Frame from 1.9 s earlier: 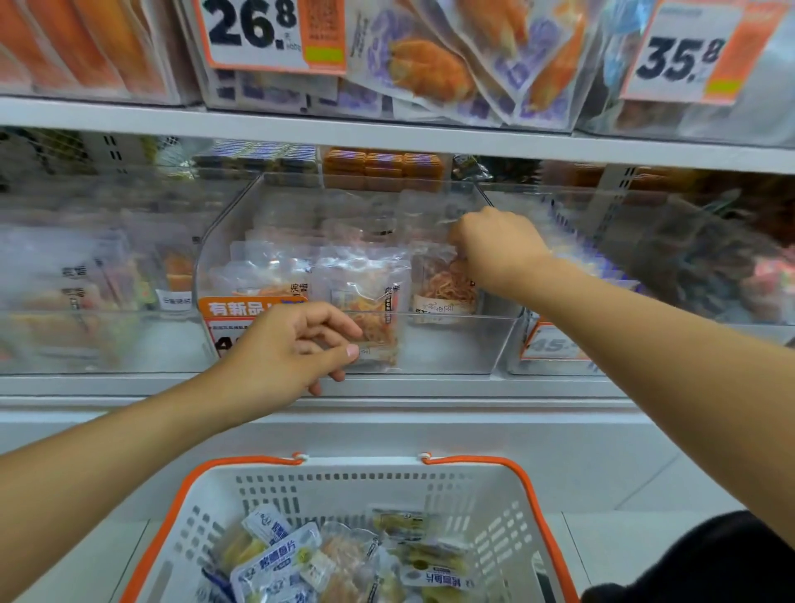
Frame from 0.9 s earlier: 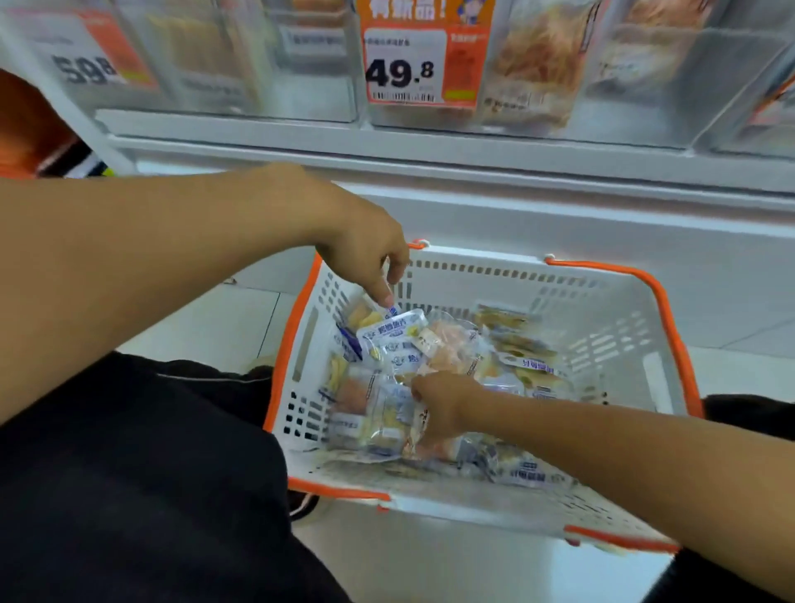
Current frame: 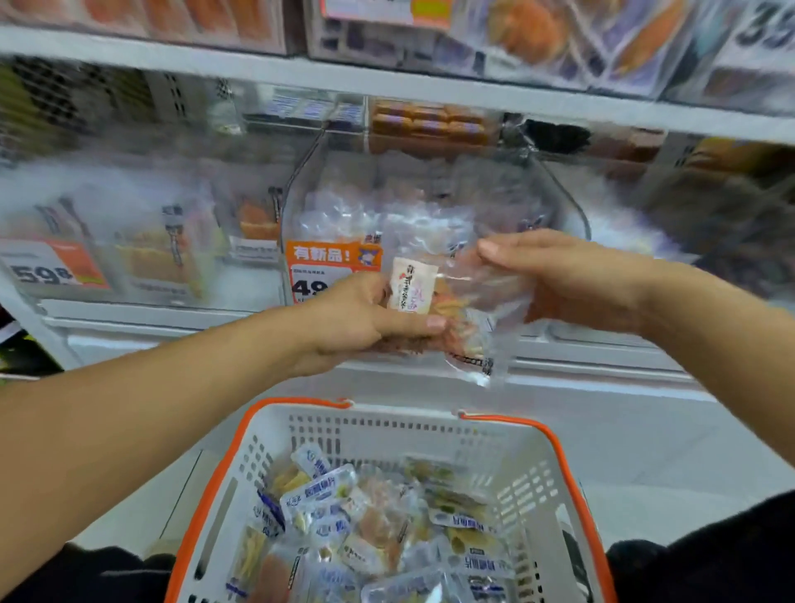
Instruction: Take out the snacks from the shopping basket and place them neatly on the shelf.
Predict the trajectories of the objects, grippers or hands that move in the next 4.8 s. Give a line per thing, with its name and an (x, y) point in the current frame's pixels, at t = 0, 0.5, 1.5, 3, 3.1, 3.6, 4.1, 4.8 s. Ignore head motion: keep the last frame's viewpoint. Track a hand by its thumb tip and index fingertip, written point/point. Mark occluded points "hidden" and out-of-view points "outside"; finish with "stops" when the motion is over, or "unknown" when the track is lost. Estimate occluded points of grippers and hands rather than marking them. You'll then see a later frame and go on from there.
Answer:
clear packet of shredded squid: (453, 313) (515, 195) (500, 254) hidden hidden hidden hidden (500, 263)
clear packet with orange-brown fish slab: (276, 574) hidden hidden (406, 285) (409, 286) (220, 151) (244, 219) (248, 226)
left hand: (441, 331)/(448, 305) (453, 274)/(443, 245) (446, 285)/(444, 264) (382, 311)/(397, 304) (381, 305)/(390, 297) (125, 170)/(130, 172) (178, 250)/(174, 248) (273, 410)/(266, 414)
right hand: (477, 267)/(449, 278) (562, 196)/(553, 196) (530, 228)/(534, 211) (444, 277)/(418, 261) (448, 273)/(428, 253) (246, 141)/(249, 141) (256, 198)/(247, 184) (312, 412)/(333, 408)

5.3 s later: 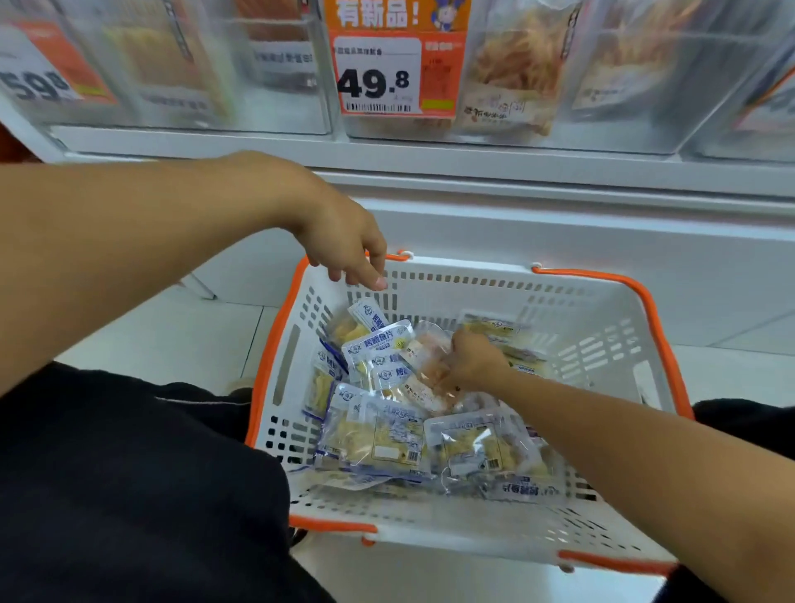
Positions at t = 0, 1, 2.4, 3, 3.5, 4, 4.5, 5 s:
clear packet of shredded squid: (440, 379) outside (637, 54) (637, 54) hidden hidden hidden hidden
clear packet of shredded squid: (430, 348) (430, 348) (441, 360) (460, 314) outside outside (655, 55) (655, 55)
left hand: (388, 288)/(378, 283) (596, 1)/outside (386, 304)/(383, 291) (430, 297)/(426, 244) (689, 39)/(691, 21) outside (742, 77)/(710, 87) (605, 271)/(589, 269)
right hand: (435, 393)/(453, 365) outside (459, 357)/(420, 324) (459, 313)/(448, 288) outside outside outside (689, 376)/(668, 358)

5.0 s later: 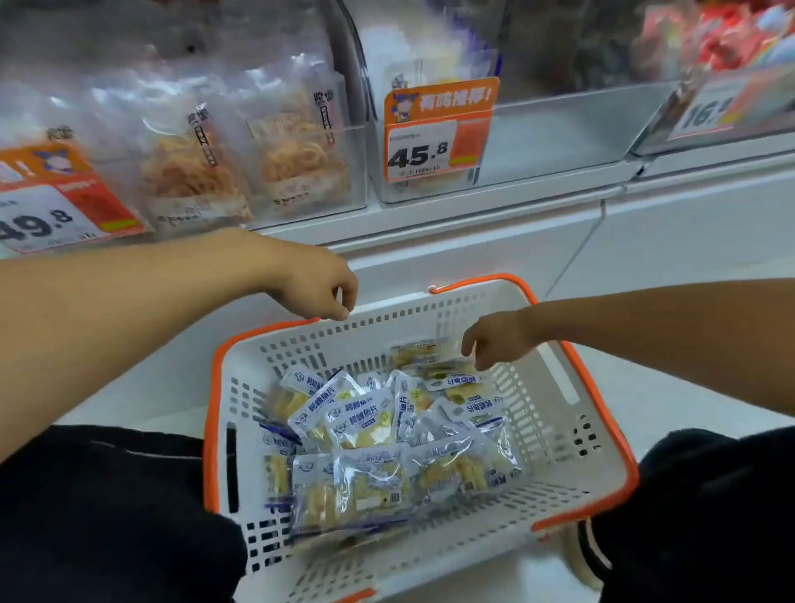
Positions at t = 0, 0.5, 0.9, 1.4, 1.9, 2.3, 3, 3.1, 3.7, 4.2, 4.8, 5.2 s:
blue-and-white packet of fish slices: (443, 368) (443, 368) (499, 356) (486, 336) (556, 207) (626, 16) (614, 19) (626, 12) (489, 36) (453, 20) (452, 13) (452, 13)
left hand: (352, 316)/(349, 315) (443, 330)/(436, 329) (448, 315)/(440, 313) (423, 317)/(422, 301) (518, 205)/(518, 198) (565, 75)/(576, 120) (577, 51)/(569, 73) (586, 45)/(586, 67) (443, 12)/outside (436, 3)/outside outside (483, 336)/(485, 320)
right hand: (477, 367)/(468, 355) (547, 389)/(531, 373) (514, 387)/(481, 355) (501, 319)/(492, 309) (572, 122)/(534, 116) (579, 93)/(569, 46) outside/(635, 25) (666, 17)/(617, 29) (489, 24)/outside (458, 8)/outside outside (510, 311)/(526, 326)

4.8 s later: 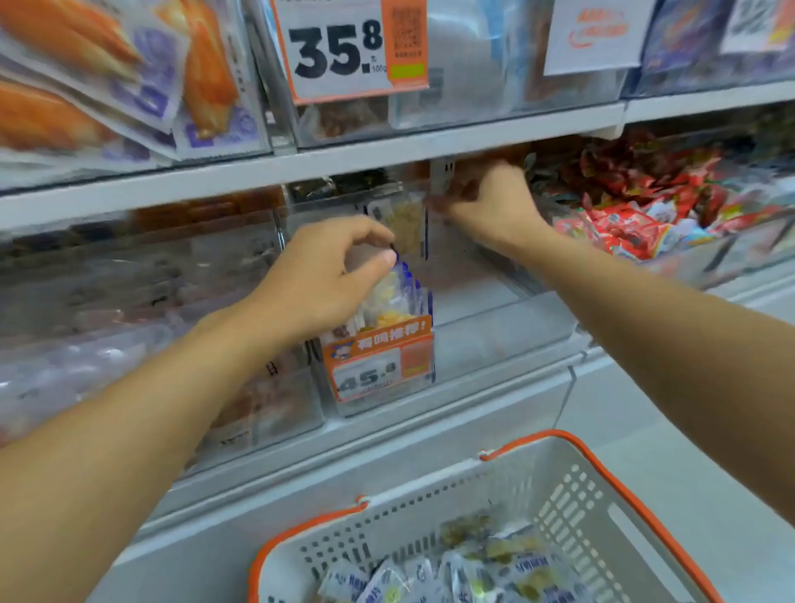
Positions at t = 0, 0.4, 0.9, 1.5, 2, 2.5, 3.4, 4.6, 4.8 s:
blue-and-white packet of fish slices: hidden outside (503, 598) (591, 505) (553, 482) (542, 422) (418, 244) (399, 232) (399, 232)
left hand: (394, 248)/(398, 233) outside/(471, 565) (477, 591)/(470, 522) (517, 431)/(515, 416) (507, 399)/(500, 395) (443, 301)/(445, 301) (375, 275)/(374, 263) (462, 337)/(458, 336) (475, 591)/(464, 566)
right hand: (424, 196)/(448, 199) (506, 515)/(529, 534) (528, 565)/(517, 554) (644, 431)/(619, 432) (581, 437)/(568, 435) (575, 399)/(561, 378) (426, 228)/(432, 218) (477, 211)/(502, 251) (497, 507)/(530, 531)

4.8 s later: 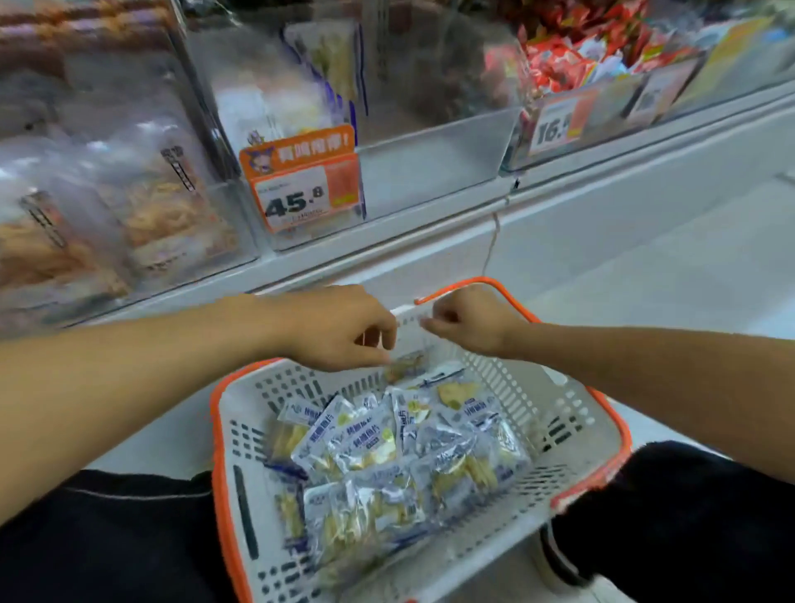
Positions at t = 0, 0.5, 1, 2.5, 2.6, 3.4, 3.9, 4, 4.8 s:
blue-and-white packet of fish slices: (461, 395) (461, 395) (441, 389) (350, 75) (347, 77) (338, 66) stops
blue-and-white packet of fish slices: hidden hidden hidden hidden hidden (419, 389) (440, 445) (433, 441) (432, 199)
left hand: (399, 357)/(392, 348) (374, 387)/(368, 370) (382, 362)/(382, 325) (269, 81)/(290, 64) (271, 82)/(292, 65) (352, 98)/(353, 86) (388, 380)/(390, 362) (382, 383)/(384, 366) (432, 266)/(445, 241)
right hand: (424, 318)/(450, 332) (465, 441)/(447, 408) (459, 362)/(451, 368) (362, 74)/(370, 46) (352, 89)/(366, 45) (412, 21)/(442, 86) (451, 463)/(465, 449) (444, 447)/(461, 450) (420, 170)/(436, 181)

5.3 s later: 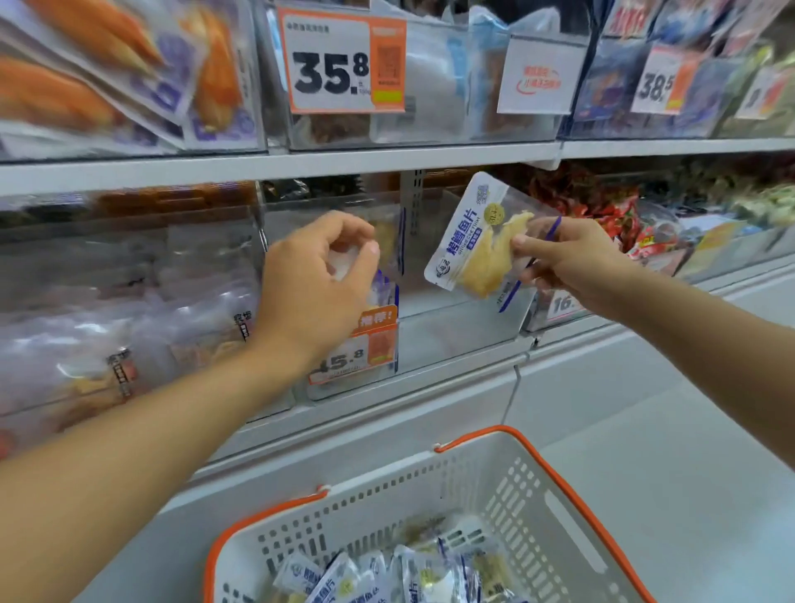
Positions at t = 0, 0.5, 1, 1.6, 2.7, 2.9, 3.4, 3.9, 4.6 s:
blue-and-white packet of fish slices: (487, 244) (389, 241) (377, 237) (376, 239) (376, 239) (376, 239) (376, 239) (376, 239) hidden
blue-and-white packet of fish slices: hidden hidden hidden hidden (436, 522) (462, 429) (435, 404) (444, 225) (384, 241)
left hand: (371, 239)/(378, 234) (320, 264)/(335, 249) (319, 261)/(336, 249) (446, 466)/(443, 454) (423, 517)/(411, 473) (441, 473)/(443, 440) (436, 356)/(435, 362) (331, 267)/(340, 244) (318, 272)/(342, 257)
right hand: (513, 243)/(512, 244) (403, 237)/(407, 235) (382, 236)/(393, 239) (435, 425)/(469, 449) (487, 495)/(456, 492) (527, 405)/(518, 405) (460, 389)/(449, 350) (462, 234)/(467, 230) (387, 253)/(398, 242)

